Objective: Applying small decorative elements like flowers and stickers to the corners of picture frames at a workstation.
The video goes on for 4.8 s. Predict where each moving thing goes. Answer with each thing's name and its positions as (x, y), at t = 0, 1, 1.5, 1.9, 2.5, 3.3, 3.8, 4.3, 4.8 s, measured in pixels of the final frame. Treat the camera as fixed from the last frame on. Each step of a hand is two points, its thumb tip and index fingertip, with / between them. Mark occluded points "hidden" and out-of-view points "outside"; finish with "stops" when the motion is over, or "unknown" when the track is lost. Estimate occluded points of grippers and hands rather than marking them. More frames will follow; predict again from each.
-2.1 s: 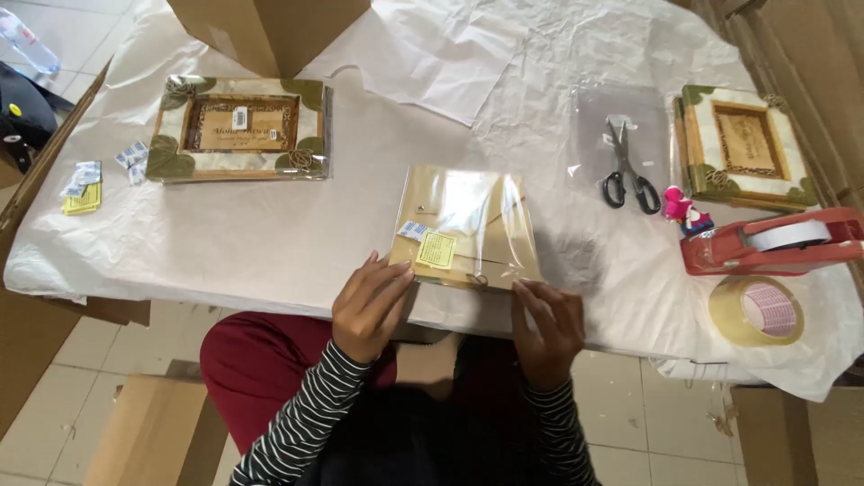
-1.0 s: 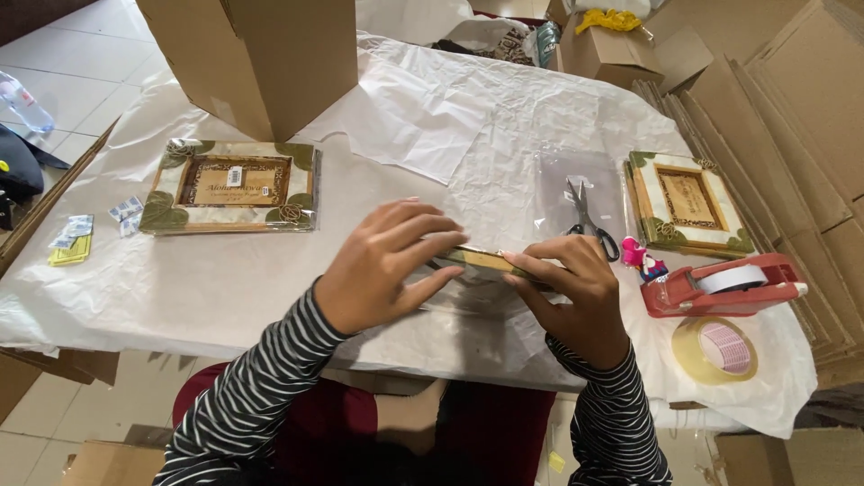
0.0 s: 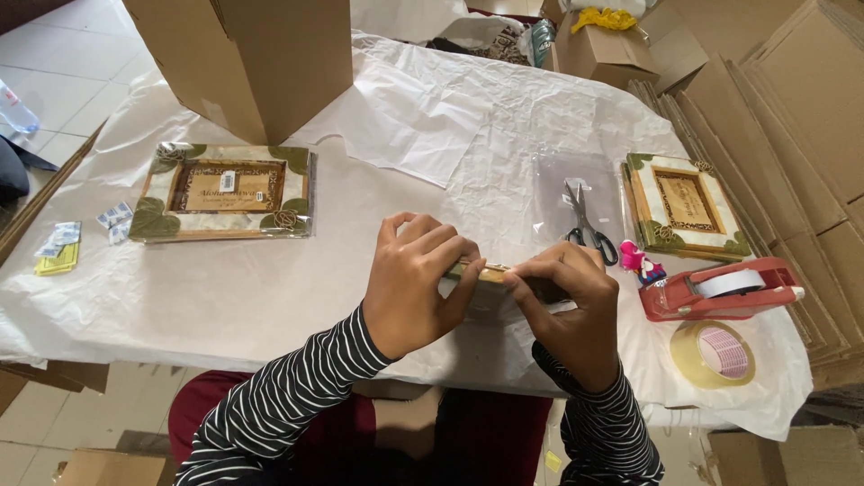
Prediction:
plastic-wrapped picture frame: (489, 278) (493, 282) (495, 285) (491, 284) (485, 281) (486, 274) (487, 269) (492, 261) hidden
left hand: (481, 261)/(476, 265) (474, 281)/(481, 274) (480, 281)/(483, 275) (477, 282)/(483, 277) (479, 291)/(491, 272) (486, 305)/(494, 260) (502, 296)/(491, 257) (505, 287)/(493, 247) unknown
right hand: (505, 274)/(513, 277) (513, 286)/(524, 278) (520, 279)/(523, 280) (513, 284)/(516, 283) (516, 269)/(521, 272) (598, 286)/(619, 271) (729, 298)/(730, 301) (696, 285)/(714, 282) (689, 291)/(694, 271)

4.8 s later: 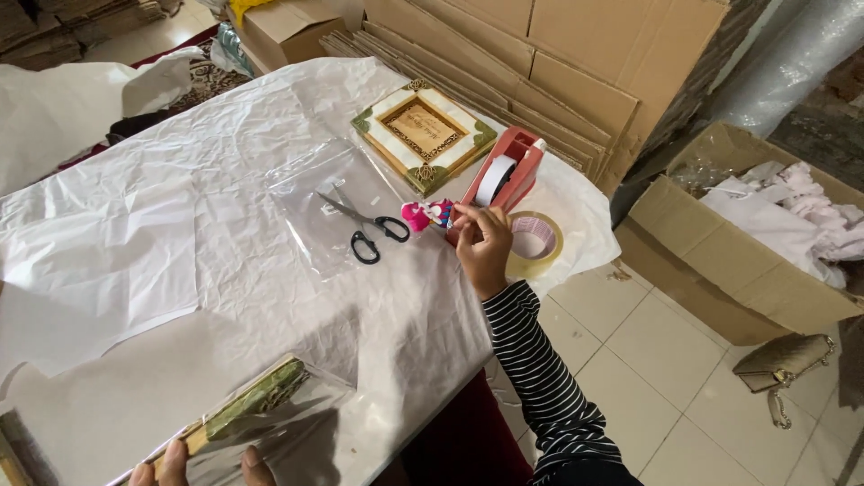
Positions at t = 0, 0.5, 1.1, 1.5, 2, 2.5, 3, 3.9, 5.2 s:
plastic-wrapped picture frame: hidden hidden hidden hidden (189, 452) (188, 456) (187, 450) (201, 439) (196, 454)
right hand: (467, 224)/(454, 210) (484, 221)/(479, 203) (482, 210)/(484, 198) (481, 208)/(482, 191) (486, 200)/(487, 199) (478, 202)/(476, 199) (455, 216)/(454, 218) (438, 234)/(428, 252) (443, 240)/(438, 248)

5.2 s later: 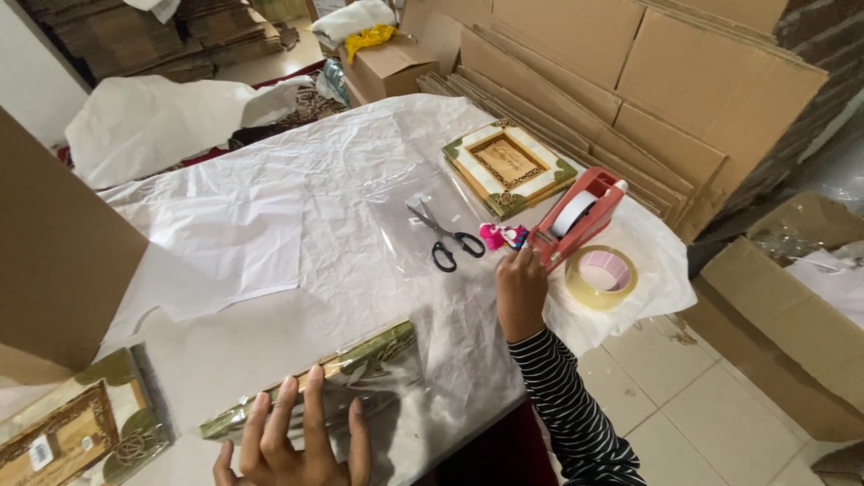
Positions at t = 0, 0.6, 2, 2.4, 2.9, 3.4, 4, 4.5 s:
plastic-wrapped picture frame: (317, 383) (318, 385) (321, 398) (320, 393) (323, 391) (323, 394) (325, 398) (326, 401)
left hand: (356, 400)/(316, 374) (358, 400)/(318, 373) (362, 415)/(327, 387) (363, 409)/(324, 383) (367, 407)/(326, 379) (369, 406)/(326, 383) (369, 413)/(332, 389) (367, 420)/(332, 393)
right hand: (520, 257)/(513, 265) (511, 253)/(511, 262) (507, 245)/(511, 255) (512, 252)/(510, 262) (511, 251)/(511, 260) (516, 253)/(512, 258) (511, 253)/(515, 258) (508, 256)/(510, 261)

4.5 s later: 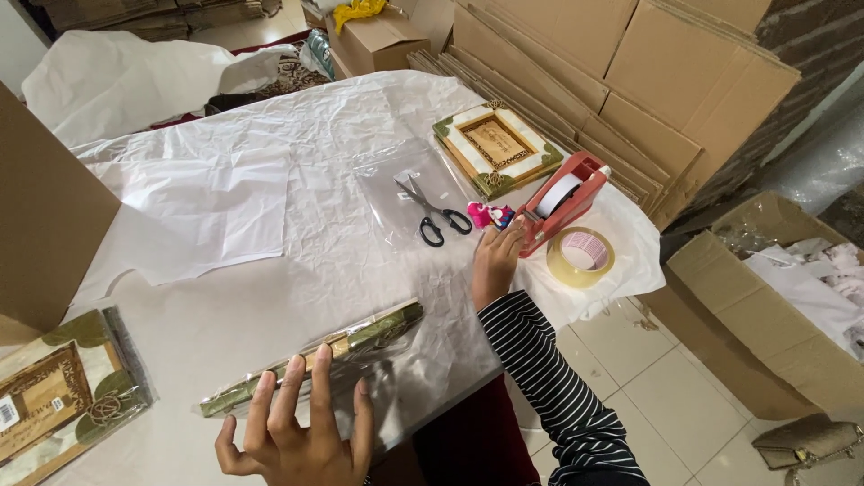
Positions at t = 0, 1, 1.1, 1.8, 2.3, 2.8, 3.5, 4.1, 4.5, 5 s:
right hand: (493, 235)/(495, 241) (493, 232)/(495, 238) (493, 231)/(495, 238) (461, 264)/(479, 258) (507, 234)/(526, 234) (522, 224)/(522, 233) (523, 220)/(523, 235) (520, 217)/(512, 221) stops

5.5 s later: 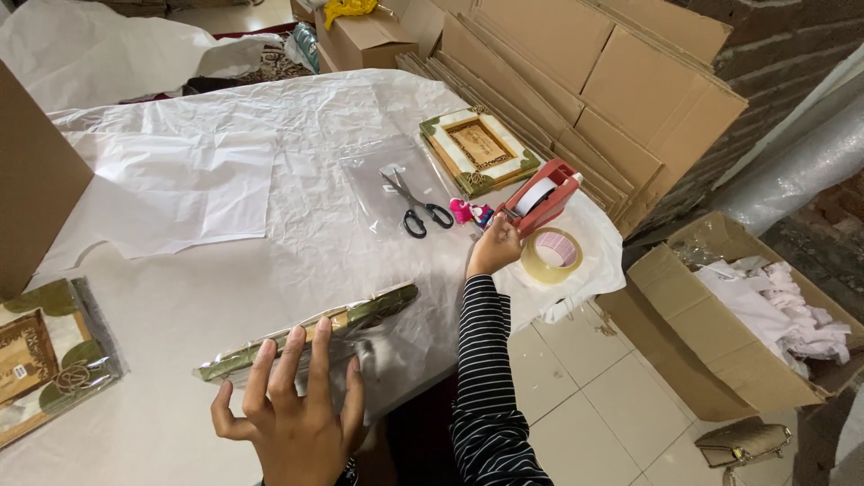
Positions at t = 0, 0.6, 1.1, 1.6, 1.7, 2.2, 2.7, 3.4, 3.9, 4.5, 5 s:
strip of clear tape: hidden hidden hidden hidden hidden (340, 344) (331, 356) (343, 367) (338, 366) (334, 350) (337, 342)
left hand: (353, 355)/(325, 326) (352, 346)/(317, 318) (352, 346)/(317, 318) (347, 358)/(318, 317) (348, 363)/(314, 322) (321, 364)/(299, 332) (306, 358)/(305, 347) (298, 370)/(307, 357) (301, 368)/(305, 361) (296, 365)/(305, 354) (296, 353)/(305, 344)
right hand: (502, 215)/(495, 220) (503, 218)/(492, 221) (493, 222)/(482, 234) (472, 228)/(502, 207) (476, 254)/(513, 218) (354, 359)/(381, 301) (345, 365)/(371, 321) (372, 322)/(377, 378) (367, 311)/(360, 352) (364, 317)/(340, 320) (351, 311)/(355, 327)

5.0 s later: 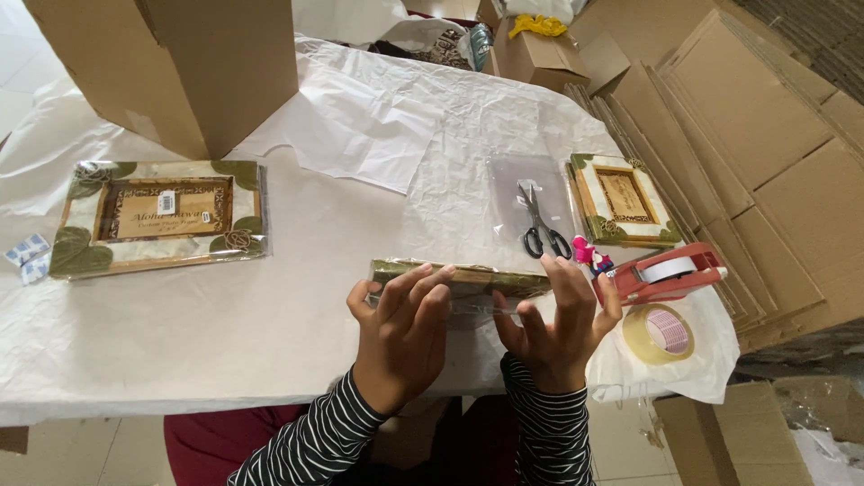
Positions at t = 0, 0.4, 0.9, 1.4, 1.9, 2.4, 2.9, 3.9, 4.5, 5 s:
strip of clear tape: (479, 311) (455, 326) hidden hidden hidden hidden hidden hidden hidden hidden
left hand: (435, 303)/(447, 299) (426, 307)/(442, 302) (425, 305)/(436, 306) (428, 307)/(439, 308) (432, 309)/(443, 304) (432, 315)/(443, 313) (438, 305)/(449, 301) (451, 303)/(454, 277) (449, 300)/(444, 273) (452, 294)/(450, 269)
right hand: (493, 290)/(525, 305) (527, 304)/(553, 263) (517, 283)/(520, 278) (522, 284)/(511, 286) (503, 292)/(510, 274) (503, 285)/(494, 276) (502, 285)/(494, 278) (515, 310)/(507, 316) (520, 306)/(510, 309) (531, 301)/(516, 314)

